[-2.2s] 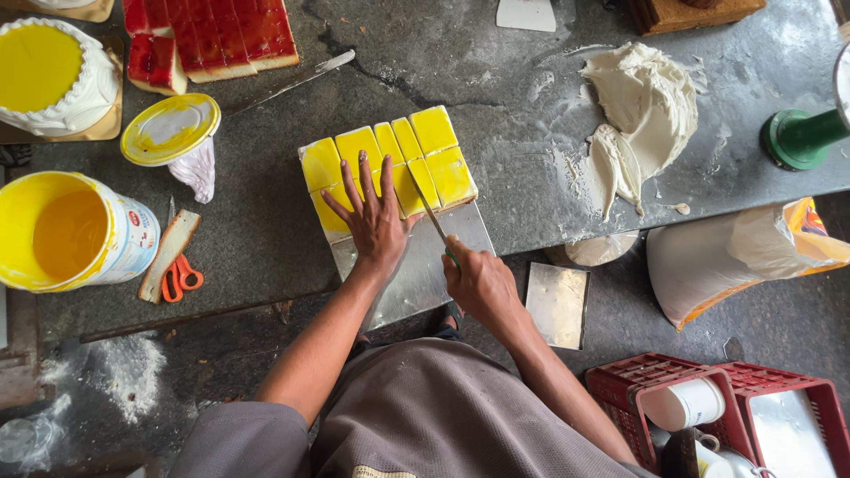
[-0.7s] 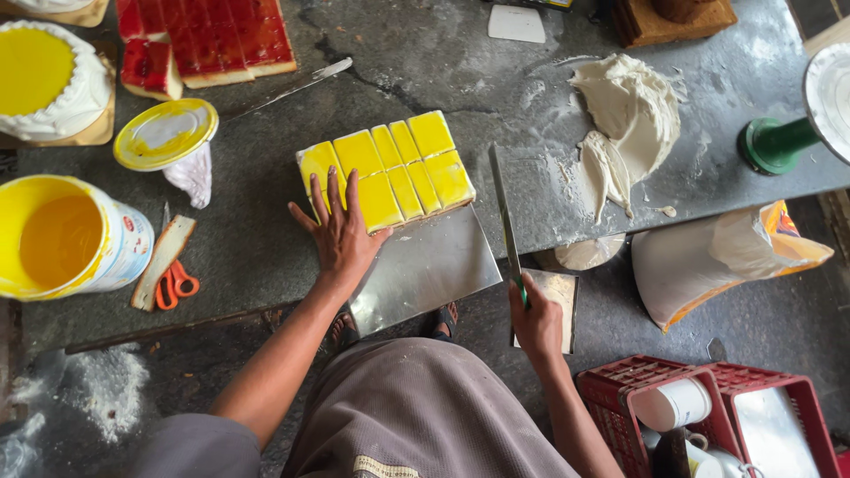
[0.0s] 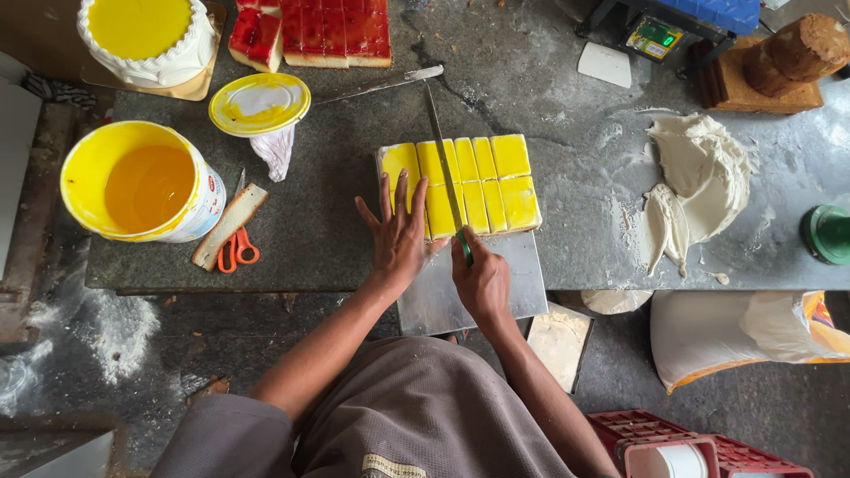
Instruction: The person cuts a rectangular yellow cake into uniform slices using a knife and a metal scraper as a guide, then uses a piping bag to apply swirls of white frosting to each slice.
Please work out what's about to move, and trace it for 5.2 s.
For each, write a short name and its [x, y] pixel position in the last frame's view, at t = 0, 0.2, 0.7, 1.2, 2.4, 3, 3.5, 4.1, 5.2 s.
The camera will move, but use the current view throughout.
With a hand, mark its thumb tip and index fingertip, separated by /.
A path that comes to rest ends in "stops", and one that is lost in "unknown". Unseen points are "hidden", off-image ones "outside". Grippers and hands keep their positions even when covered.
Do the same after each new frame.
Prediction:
long knife with green handle: [448, 179] [447, 178] [442, 171] [446, 214] [488, 334] [484, 209] [403, 194] [404, 194] [419, 278]
left hand: [443, 242]/[422, 180] [444, 244]/[423, 180] [439, 235]/[430, 181] [443, 241]/[431, 182] [439, 246]/[432, 190] [417, 243]/[371, 189] [411, 245]/[364, 189] [414, 243]/[364, 189] [405, 242]/[367, 192]
right hand: [456, 240]/[465, 230] [454, 238]/[464, 227] [450, 235]/[459, 224] [452, 275]/[461, 262] [504, 413]/[510, 388] [482, 270]/[494, 257] [411, 259]/[425, 243] [412, 261]/[423, 245] [420, 328]/[431, 312]

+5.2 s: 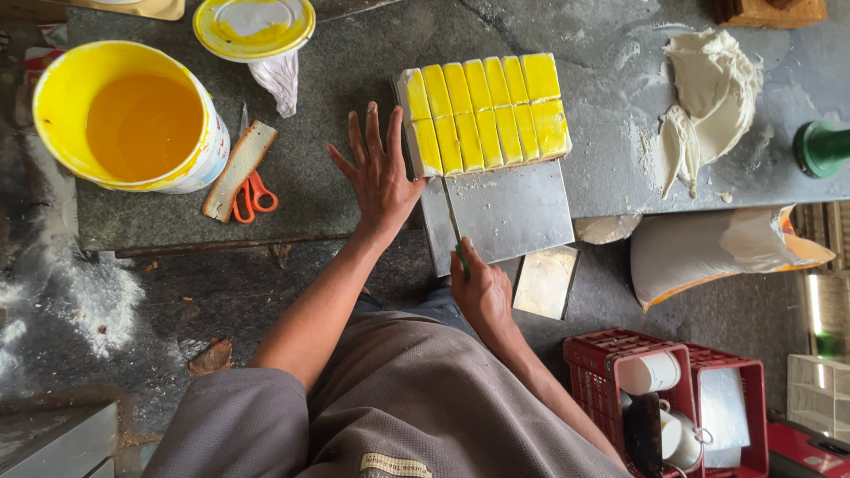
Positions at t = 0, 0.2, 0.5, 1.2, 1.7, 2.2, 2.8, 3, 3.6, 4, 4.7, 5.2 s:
long knife with green handle: [450, 206] [457, 236] [486, 276] [589, 155] [571, 96] [558, 94] [548, 117] [560, 154] [558, 189] [578, 258] [623, 154] [619, 167]
left hand: [431, 168]/[395, 110] [430, 179]/[397, 111] [434, 179]/[403, 114] [436, 176]/[406, 115] [518, 165]/[508, 98] [516, 163]/[509, 99] [512, 162]/[515, 93] [510, 161]/[518, 94] [504, 161]/[524, 100] [514, 169]/[529, 107] [438, 203]/[415, 161] [430, 225]/[399, 199]
right hand: [456, 257]/[464, 240] [469, 303]/[477, 283] [497, 353]/[510, 327] [572, 222]/[582, 209] [549, 169]/[556, 152] [539, 164]/[544, 145] [535, 184]/[538, 169] [544, 201]/[546, 187] [545, 236]/[546, 218] [569, 329]/[578, 303] [534, 209]/[566, 174] [494, 213]/[529, 174]

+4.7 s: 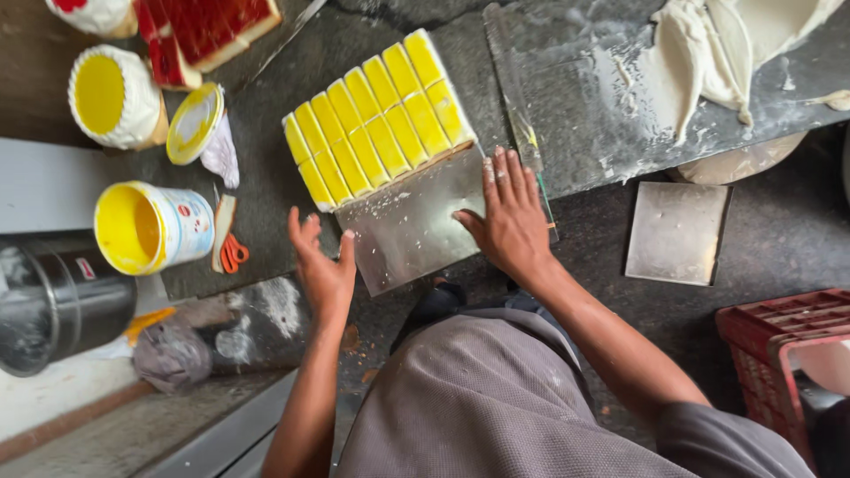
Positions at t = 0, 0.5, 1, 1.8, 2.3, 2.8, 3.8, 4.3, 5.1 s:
long knife with green handle: [521, 122] [516, 147] stops
round white bucket lid with yellow-smeared underside: [194, 123] [194, 123] [194, 123] [194, 123] [132, 138] [102, 266] [90, 293] stops
white piping bag: [222, 157] [222, 157] [222, 157] [222, 157] [222, 157] [222, 157] [222, 157] [252, 155] [257, 376]
left hand: [349, 235]/[292, 210] [371, 251]/[341, 233] [336, 252]/[362, 231] [189, 447]/[193, 445] [176, 394]/[172, 390] [173, 393]/[173, 387] [189, 357]/[192, 343] [290, 167]/[220, 159] [236, 401]/[200, 316]
right hand: [457, 213]/[491, 160] [420, 227]/[448, 173] [332, 278]/[335, 235] [246, 131]/[263, 127] [159, 137]/[160, 126] [152, 279]/[144, 275] [205, 283]/[183, 264] [384, 299]/[378, 259] [294, 361]/[233, 340]

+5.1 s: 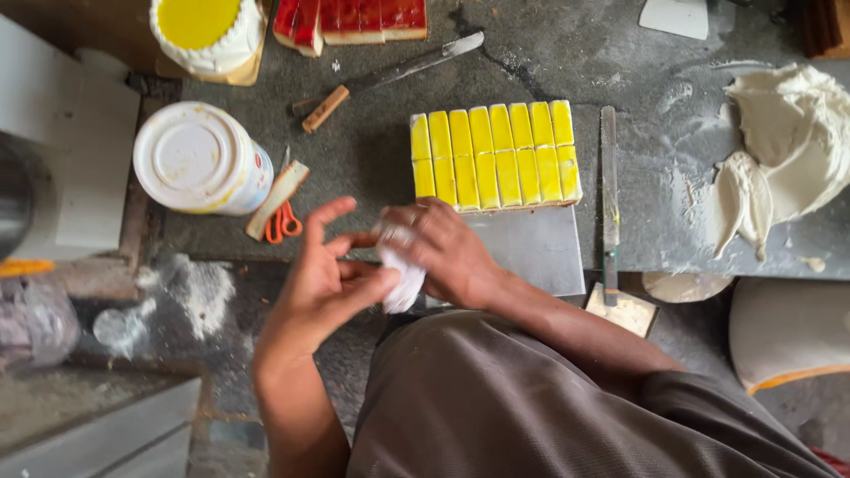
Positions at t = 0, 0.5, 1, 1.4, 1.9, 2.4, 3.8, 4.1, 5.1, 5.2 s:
white piping bag: [401, 270] [494, 214] [497, 187] [466, 154] [450, 153] [436, 143] [436, 141] [460, 149] [486, 152] [484, 148]
left hand: [387, 281]/[352, 203] [472, 255]/[469, 240] [438, 184]/[427, 159] [438, 170]/[462, 189] [438, 162]/[456, 173] [444, 161]/[462, 182] [443, 167]/[454, 184] [458, 170]/[470, 188] [468, 179]/[461, 179] [471, 191]/[454, 192]
right hand: [396, 278]/[377, 235] [502, 173]/[475, 179] [586, 136]/[535, 179] [541, 129]/[505, 159] [519, 127]/[489, 156] [455, 123]/[470, 151] [452, 118]/[456, 153] [514, 133]/[487, 159] [549, 142]/[523, 168] [542, 139]/[519, 164]

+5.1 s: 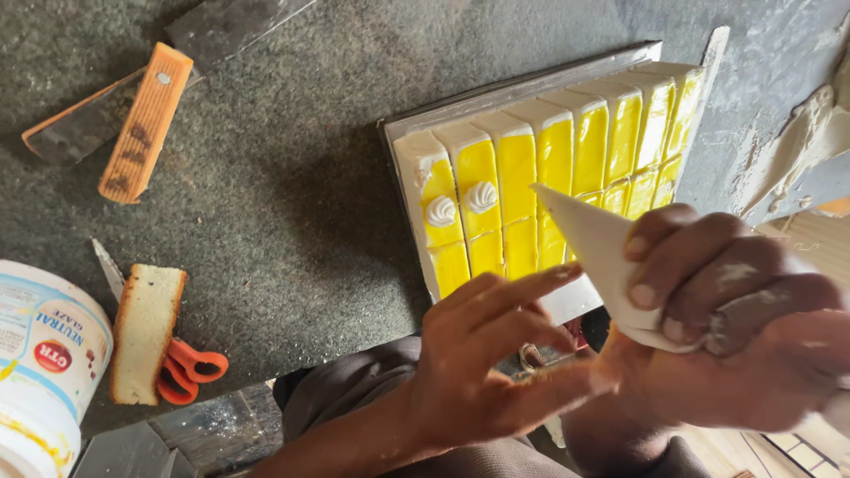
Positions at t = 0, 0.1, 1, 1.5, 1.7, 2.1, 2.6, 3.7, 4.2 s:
white piping bag: [618, 263] [614, 261] [635, 236] [653, 230] [657, 233] [667, 212] [702, 222] [727, 206] [729, 217]
left hand: [598, 376]/[558, 340] [611, 413]/[546, 374] [636, 443]/[560, 365] [647, 444]/[566, 369] [643, 442]/[578, 361] [664, 438]/[594, 360] [673, 435]/[608, 355] [690, 410]/[636, 353] [705, 411]/[655, 352]
right hand: outside/[728, 341] [836, 322]/[717, 327] outside/[730, 292] outside/[746, 293] [846, 256]/[756, 289] [849, 240]/[756, 279] outside/[771, 277] outside/[784, 238] outside/[772, 238]

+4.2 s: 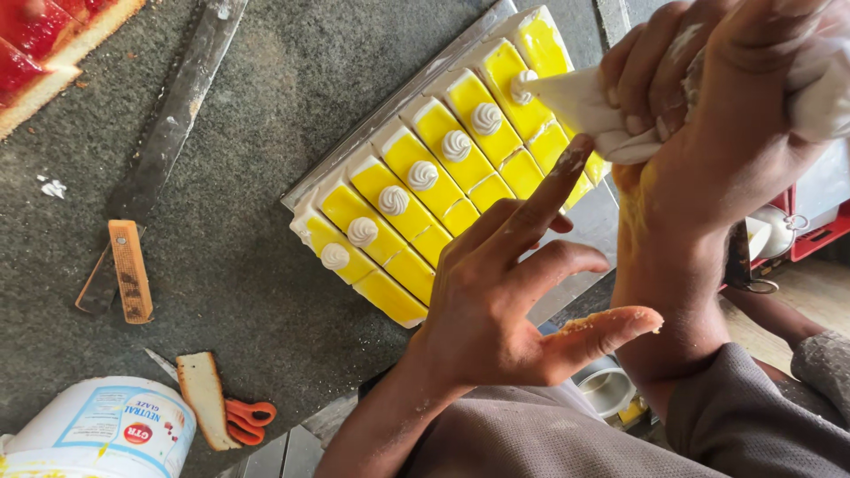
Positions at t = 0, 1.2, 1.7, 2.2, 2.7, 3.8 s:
white piping bag: [611, 109] [686, 109] [556, 302] [434, 359] [388, 422] [375, 341]
left hand: [646, 325]/[583, 277] [646, 293]/[606, 266] [427, 277]/[457, 263] [363, 348]/[418, 333] [344, 420]/[369, 410] [252, 376]/[214, 348]
right hand: [744, 4]/[679, 109] outside/[754, 99] [822, 277]/[712, 240] [695, 340]/[552, 431] [440, 425]/[433, 436] [379, 299]/[405, 340]

